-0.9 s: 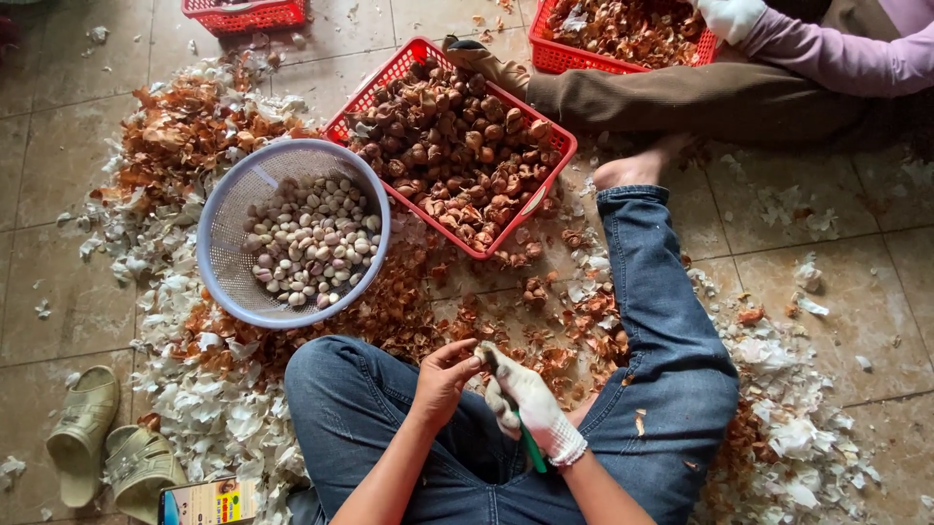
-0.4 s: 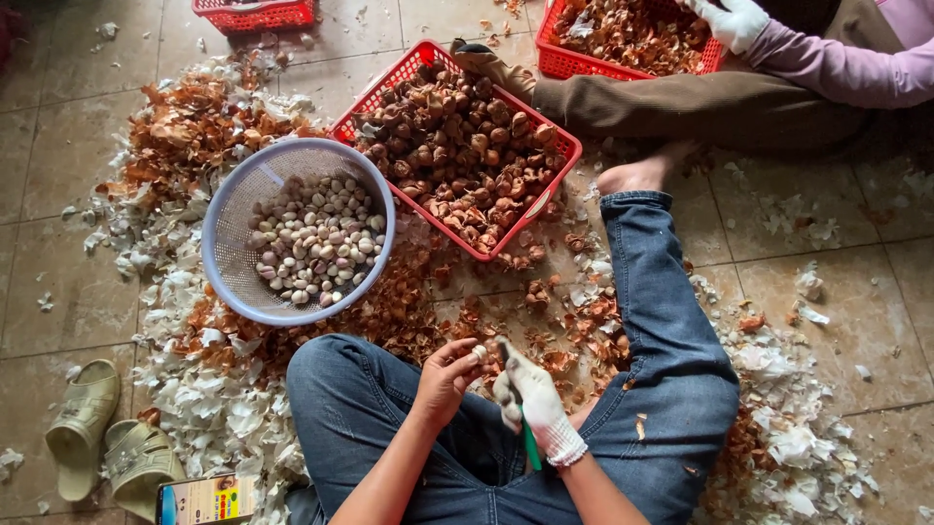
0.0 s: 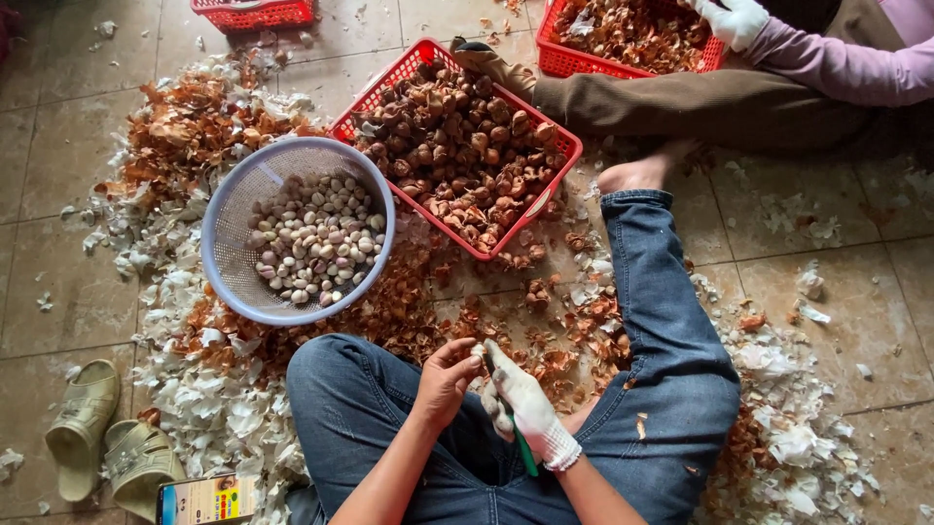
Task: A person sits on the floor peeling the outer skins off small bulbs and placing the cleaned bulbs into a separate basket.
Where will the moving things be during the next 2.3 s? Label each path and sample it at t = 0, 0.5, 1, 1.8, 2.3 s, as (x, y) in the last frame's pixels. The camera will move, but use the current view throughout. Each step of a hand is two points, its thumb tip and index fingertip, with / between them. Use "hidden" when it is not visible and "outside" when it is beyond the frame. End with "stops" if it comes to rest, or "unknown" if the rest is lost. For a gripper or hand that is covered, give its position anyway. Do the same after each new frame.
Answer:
green-handled knife: (515, 427) (519, 415) (527, 407) (522, 426) (522, 434)
left hand: (474, 362)/(474, 341) (465, 358)/(462, 338) (409, 321)/(415, 302) (480, 359)/(479, 341) (482, 361)/(481, 341)
right hand: (501, 368)/(486, 343) (514, 358)/(496, 338) (519, 359)/(499, 344) (508, 368)/(498, 340) (497, 380)/(496, 340)

